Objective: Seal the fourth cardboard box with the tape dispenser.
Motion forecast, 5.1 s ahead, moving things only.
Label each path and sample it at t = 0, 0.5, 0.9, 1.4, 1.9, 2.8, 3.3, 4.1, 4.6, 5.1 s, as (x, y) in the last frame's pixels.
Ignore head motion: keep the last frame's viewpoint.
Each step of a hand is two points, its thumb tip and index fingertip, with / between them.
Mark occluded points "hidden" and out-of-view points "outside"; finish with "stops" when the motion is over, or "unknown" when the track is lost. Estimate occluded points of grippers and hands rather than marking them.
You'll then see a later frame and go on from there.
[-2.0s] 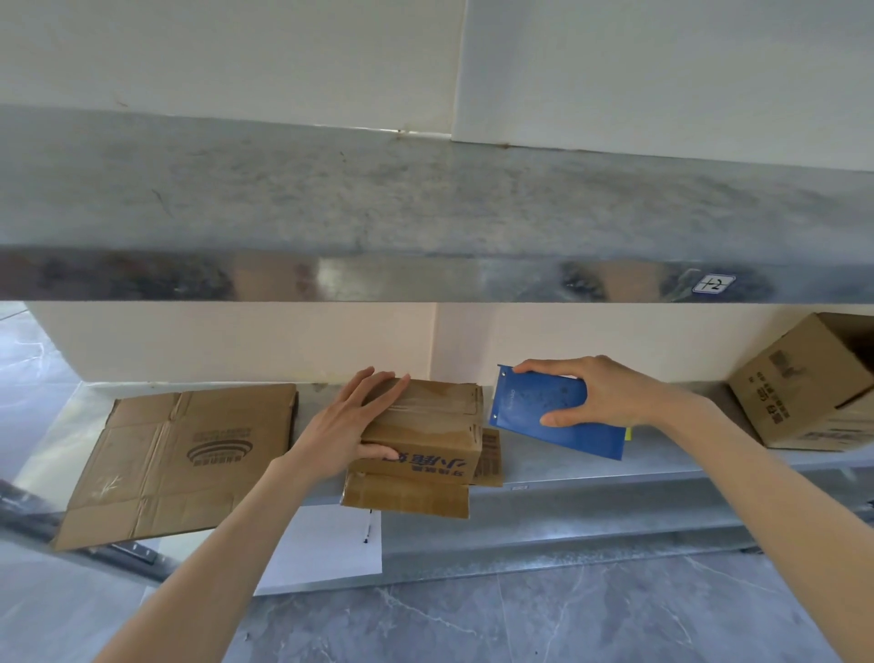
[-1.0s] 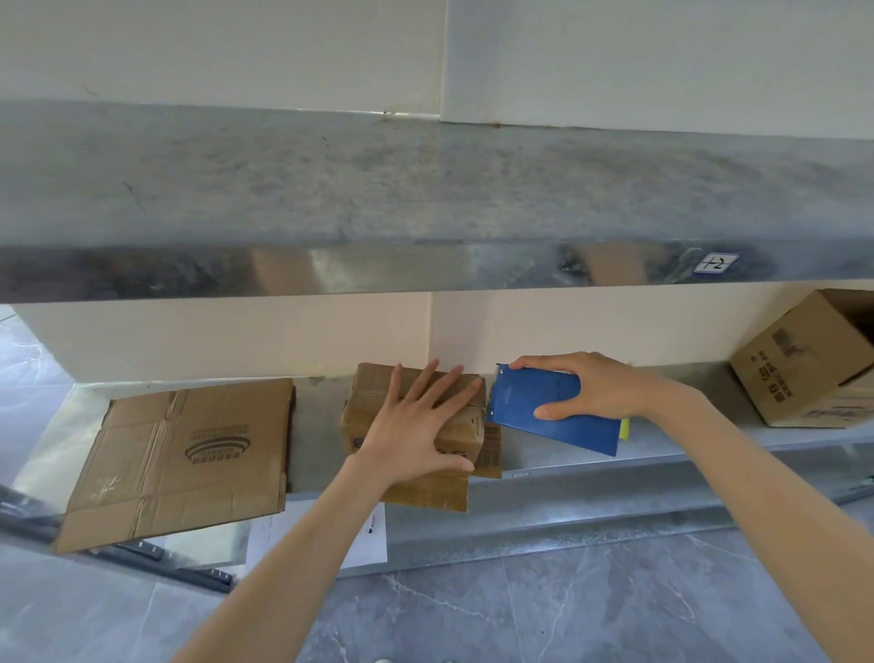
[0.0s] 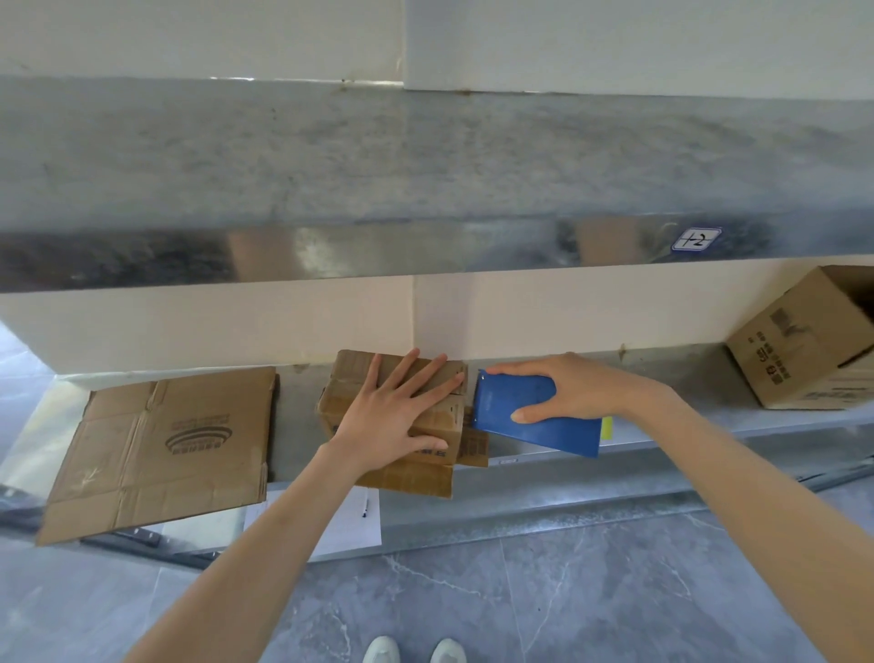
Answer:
small brown cardboard box: (397, 411) (395, 410) (397, 410) (393, 406) (394, 404) (381, 406) stops
blue tape dispenser: (538, 411) (521, 410) (514, 398) (536, 387) (531, 384) (540, 389) stops
left hand: (447, 441)/(456, 367) (450, 439)/(456, 366) (452, 435)/(455, 362) (453, 429)/(448, 353) (439, 422)/(437, 362) (382, 422)/(361, 347) (379, 421)/(349, 351) (377, 425)/(346, 349) (370, 421)/(359, 363) (372, 427)/(338, 347)
right hand: (511, 409)/(486, 365) (487, 406)/(469, 358) (499, 392)/(501, 341) (511, 395)/(528, 354) (517, 373)/(529, 345) (404, 401)/(389, 374) (383, 417)/(373, 371) (395, 378)/(398, 346) (383, 407)/(376, 369) (406, 365)/(405, 338)

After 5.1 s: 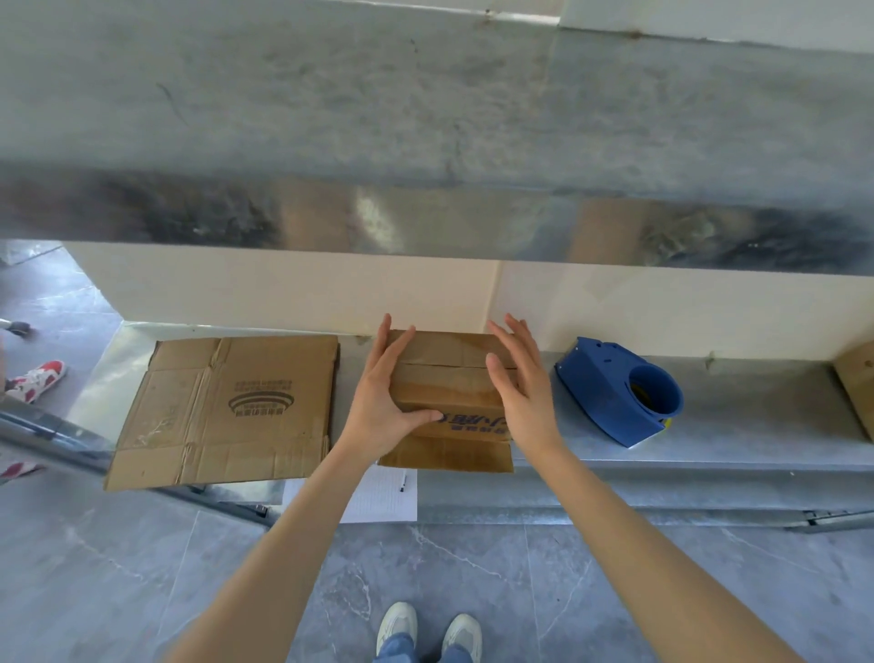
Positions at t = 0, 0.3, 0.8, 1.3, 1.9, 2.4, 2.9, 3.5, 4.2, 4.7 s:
small brown cardboard box: (448, 391) (452, 392) (449, 391) (430, 392) (443, 395) (461, 396) (474, 401) (474, 401) (476, 403) (464, 400)
blue tape dispenser: (619, 391) (619, 391) (619, 391) (619, 391) (619, 391) (619, 391) (618, 386) (609, 379) (628, 372) (623, 405)
left hand: (443, 414)/(414, 326) (448, 414)/(403, 323) (433, 410)/(400, 323) (404, 403)/(389, 331) (448, 387)/(436, 341) (480, 394)/(437, 373) (502, 431)/(449, 386) (487, 429)/(448, 387) (521, 403)/(505, 360) (522, 420)/(555, 381)
right hand: (488, 353)/(486, 323) (502, 349)/(513, 317) (495, 356)/(508, 320) (475, 381)/(488, 344) (485, 356)/(476, 343) (570, 367)/(558, 331) (606, 397)/(602, 348) (607, 400)/(599, 329) (623, 399)/(620, 331) (620, 447)/(613, 389)

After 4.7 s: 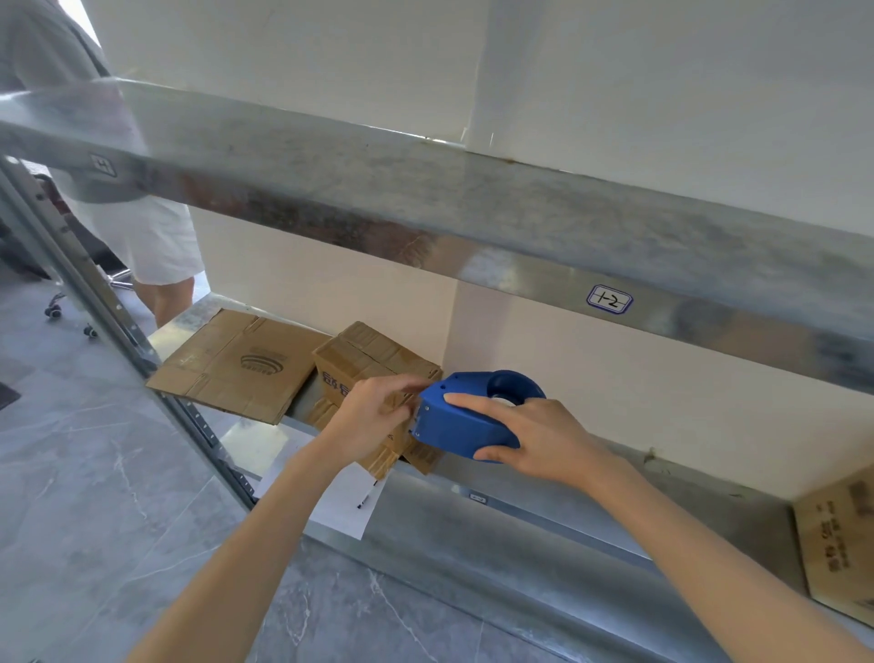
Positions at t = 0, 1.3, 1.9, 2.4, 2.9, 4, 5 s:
blue tape dispenser: (477, 414) (473, 427) (471, 419) (470, 417) (470, 416) (460, 430) (502, 411)
left hand: (403, 406)/(436, 384) (368, 414)/(395, 394) (385, 409)/(395, 397) (390, 412)/(398, 399) (399, 425)/(394, 402) (400, 446)/(417, 402) (391, 451)/(408, 403)
right hand: (470, 451)/(454, 386) (470, 446)/(445, 393) (469, 436)/(446, 384) (469, 434)/(440, 385) (468, 433)/(439, 386) (459, 450)/(425, 401) (500, 428)/(471, 379)

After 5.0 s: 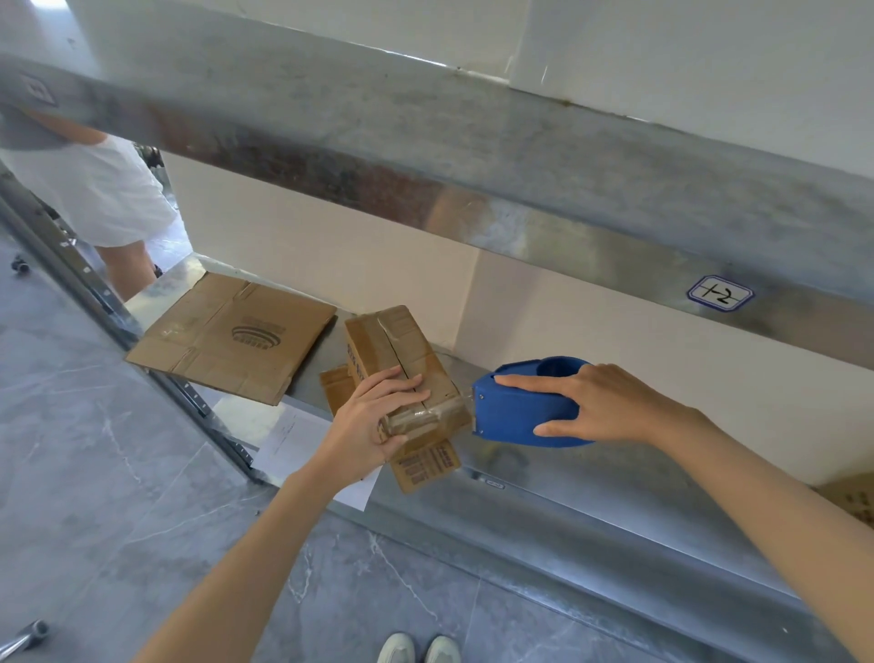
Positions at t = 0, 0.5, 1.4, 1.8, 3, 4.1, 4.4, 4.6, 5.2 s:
blue tape dispenser: (534, 402) (563, 400) (505, 398) (490, 389) (520, 411) (541, 405) stops
left hand: (405, 438)/(424, 388) (401, 436)/(419, 388) (390, 433)/(415, 389) (391, 433)/(417, 390) (415, 429)/(418, 391) (380, 415)/(399, 382) (372, 409)/(398, 381) (372, 413)/(399, 378) (363, 409)/(399, 379)
right hand: (530, 420)/(502, 368) (561, 415)/(536, 363) (478, 415)/(467, 357) (463, 400)/(455, 349) (508, 405)/(524, 364) (420, 393)/(413, 379) (428, 391)/(417, 375) (439, 393)/(420, 377) (447, 388)/(419, 366)

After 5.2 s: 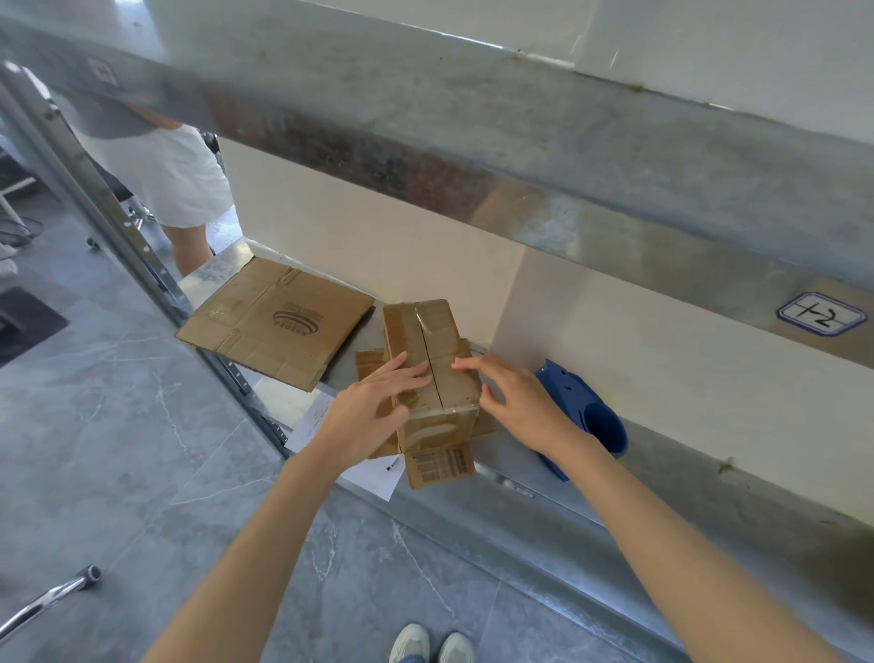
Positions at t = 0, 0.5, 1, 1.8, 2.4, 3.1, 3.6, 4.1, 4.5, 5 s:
small brown cardboard box: (429, 383) (429, 382) (429, 384) (427, 382) (422, 380) (413, 378) (399, 385) (357, 363) (349, 354) (421, 381)
left hand: (395, 403)/(432, 376) (423, 401)/(436, 377) (440, 417)/(433, 374) (433, 428)/(431, 371) (439, 444)/(422, 362) (384, 367)/(377, 314) (348, 386)/(348, 333) (330, 420)/(329, 331) (364, 420)/(330, 356) (434, 427)/(411, 387)
right hand: (481, 389)/(454, 364) (450, 392)/(451, 363) (446, 416)/(448, 372) (455, 424)/(447, 369) (463, 412)/(447, 352) (480, 400)/(481, 348) (432, 407)/(478, 354) (430, 373)/(462, 317) (381, 414)/(399, 345) (458, 425)/(450, 369)

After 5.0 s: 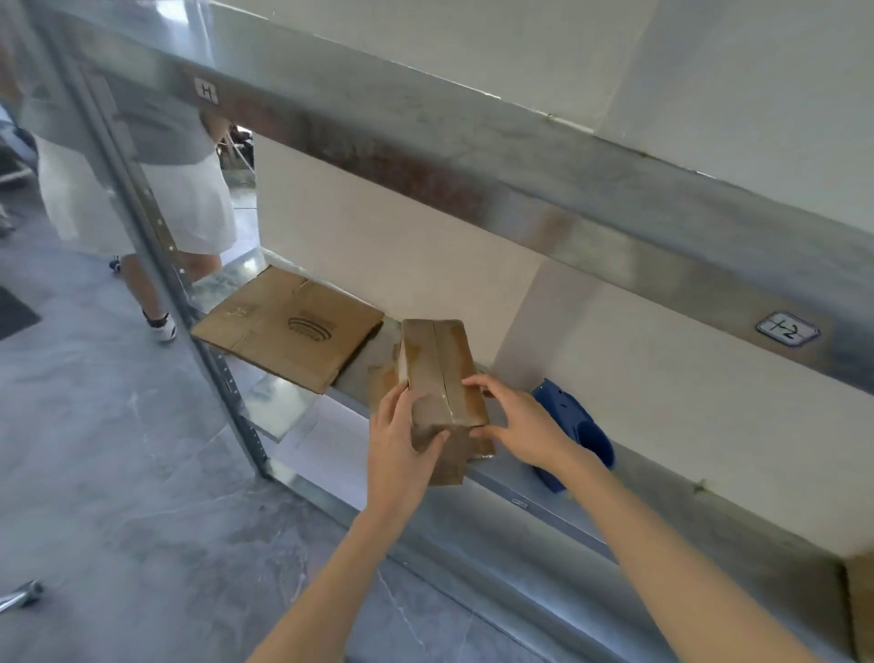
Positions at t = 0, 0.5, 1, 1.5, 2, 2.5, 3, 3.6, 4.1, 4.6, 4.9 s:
small brown cardboard box: (437, 388) (453, 399) stops
blue tape dispenser: (574, 431) (574, 431) (558, 433) (554, 431) (559, 419) (548, 413) (524, 438) (520, 453) (520, 458) (548, 462) (553, 462)
left hand: (447, 430)/(429, 392) (444, 438)/(437, 398) (441, 448)/(424, 397) (435, 449)/(421, 398) (432, 446)/(422, 399) (457, 395)/(465, 368) (441, 418)/(479, 404) (443, 423)/(475, 415) (449, 421)/(462, 420) (390, 434)/(392, 431) (403, 432)/(416, 402)
right hand: (467, 432)/(462, 379) (509, 423)/(513, 377) (550, 437)/(557, 396) (548, 441)/(557, 385) (555, 413)/(572, 369) (548, 445)/(549, 374) (526, 476)/(512, 409) (523, 494)/(514, 425) (521, 491)/(506, 422) (553, 478)/(538, 414) (555, 477)/(543, 413)

